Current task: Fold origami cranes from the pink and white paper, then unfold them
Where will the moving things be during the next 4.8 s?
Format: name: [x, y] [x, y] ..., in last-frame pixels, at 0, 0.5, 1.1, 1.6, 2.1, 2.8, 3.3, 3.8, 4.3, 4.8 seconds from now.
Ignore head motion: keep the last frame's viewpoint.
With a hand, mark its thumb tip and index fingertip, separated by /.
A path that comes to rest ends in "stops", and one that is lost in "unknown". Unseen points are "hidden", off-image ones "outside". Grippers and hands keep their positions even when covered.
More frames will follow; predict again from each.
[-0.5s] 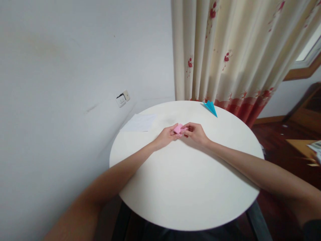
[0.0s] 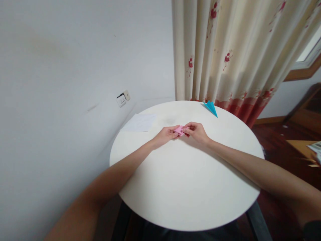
pink origami paper: [180, 131] [180, 129] [180, 129] [180, 130] [180, 133] [181, 133] [181, 135] [181, 136] [181, 139] [180, 139]
left hand: [180, 135]/[182, 126] [178, 131]/[181, 124] [177, 130]/[180, 124] [175, 128]/[177, 126] [177, 130]/[178, 128] [178, 127]/[179, 125] [177, 130]/[178, 130] [178, 132]/[178, 132] [177, 134]/[179, 134] [177, 135]/[178, 135]
right hand: [183, 130]/[184, 130] [181, 134]/[182, 130] [181, 133]/[182, 130] [181, 131]/[185, 130] [180, 135]/[181, 133] [180, 134]/[183, 133] [180, 137]/[182, 135] [179, 136]/[182, 137] [178, 139]/[182, 140] [178, 140]/[182, 141]

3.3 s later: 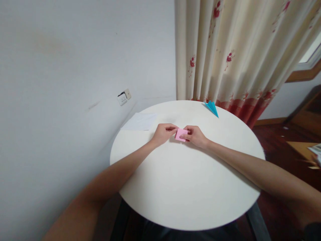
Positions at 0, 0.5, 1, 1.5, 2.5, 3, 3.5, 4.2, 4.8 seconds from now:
right hand: [180, 137]/[183, 135] [180, 136]/[183, 137] [179, 139]/[183, 140] [179, 139]/[182, 141] [180, 135]/[183, 139] [183, 130]/[184, 133] [183, 130]/[182, 133] [184, 129]/[183, 130] [186, 127]/[185, 130]

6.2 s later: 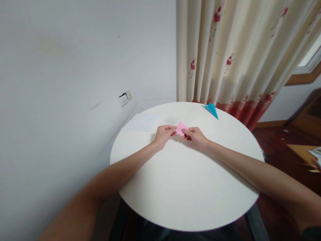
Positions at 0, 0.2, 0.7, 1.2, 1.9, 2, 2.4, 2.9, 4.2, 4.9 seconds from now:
pink origami paper: [182, 129] [181, 128] [182, 127] [181, 133] [179, 138] [179, 139] [179, 138] [180, 134] [179, 129] [179, 136]
left hand: [178, 127]/[177, 130] [178, 127]/[177, 129] [181, 130]/[180, 130] [181, 131]/[181, 133] [181, 133]/[181, 135] [180, 133]/[181, 135] [179, 132]/[180, 134] [178, 128]/[178, 130] [172, 124]/[172, 124] [178, 139]/[179, 133]
right hand: [182, 129]/[182, 136] [181, 132]/[179, 137] [183, 130]/[182, 134] [181, 133]/[185, 139] [183, 135]/[183, 140] [183, 135]/[182, 139] [185, 135]/[183, 139] [186, 131]/[184, 136] [186, 127]/[185, 123] [182, 140]/[179, 137]

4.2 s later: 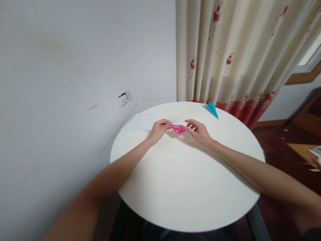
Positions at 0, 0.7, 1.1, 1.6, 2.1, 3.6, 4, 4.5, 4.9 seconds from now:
pink origami paper: [179, 129] [178, 137] [179, 137] [180, 138] [180, 137] [180, 139] [179, 138] [180, 138] [177, 142]
left hand: [172, 124]/[172, 124] [178, 140]/[179, 133] [177, 140]/[179, 141] [178, 140]/[180, 143] [176, 139]/[177, 141] [177, 143]/[178, 139] [174, 138]/[177, 137] [170, 129]/[177, 126] [170, 127]/[176, 127]
right hand: [186, 128]/[185, 123] [182, 141]/[178, 137] [183, 140]/[182, 139] [183, 140]/[186, 140] [181, 141]/[188, 143] [184, 145]/[186, 144] [184, 142]/[187, 143] [185, 144]/[184, 140] [186, 143]/[187, 143]

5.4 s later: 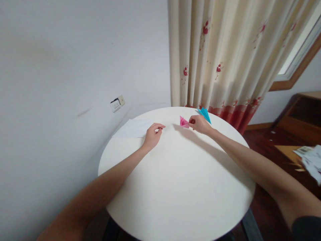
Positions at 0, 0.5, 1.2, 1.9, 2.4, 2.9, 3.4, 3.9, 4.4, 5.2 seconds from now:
pink origami paper: [185, 123] [193, 112] stops
white paper sheet: [133, 129] [133, 129] [134, 128] [170, 142] [169, 147] [170, 145] [172, 135] [173, 138] [174, 137] [174, 140]
left hand: [160, 130]/[165, 128] [162, 128]/[166, 126] [151, 130]/[147, 127] [170, 146]/[174, 138] [165, 154]/[166, 136] unknown
right hand: [189, 124]/[190, 126] [195, 113]/[196, 115] [191, 113]/[191, 115] [176, 143]/[177, 140] [175, 149]/[174, 137] [179, 140]/[179, 142] [186, 126]/[187, 131] [186, 128]/[189, 134] [189, 125]/[191, 133] unknown

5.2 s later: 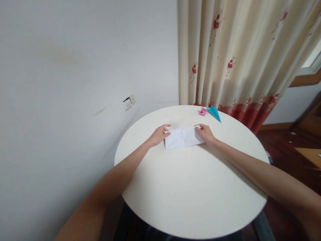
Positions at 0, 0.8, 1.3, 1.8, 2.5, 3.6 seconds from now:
left hand: [172, 133]/[172, 127] [178, 149]/[184, 140] [178, 146]/[184, 141] [176, 148]/[184, 138] [175, 141]/[181, 138] [172, 133]/[172, 125]

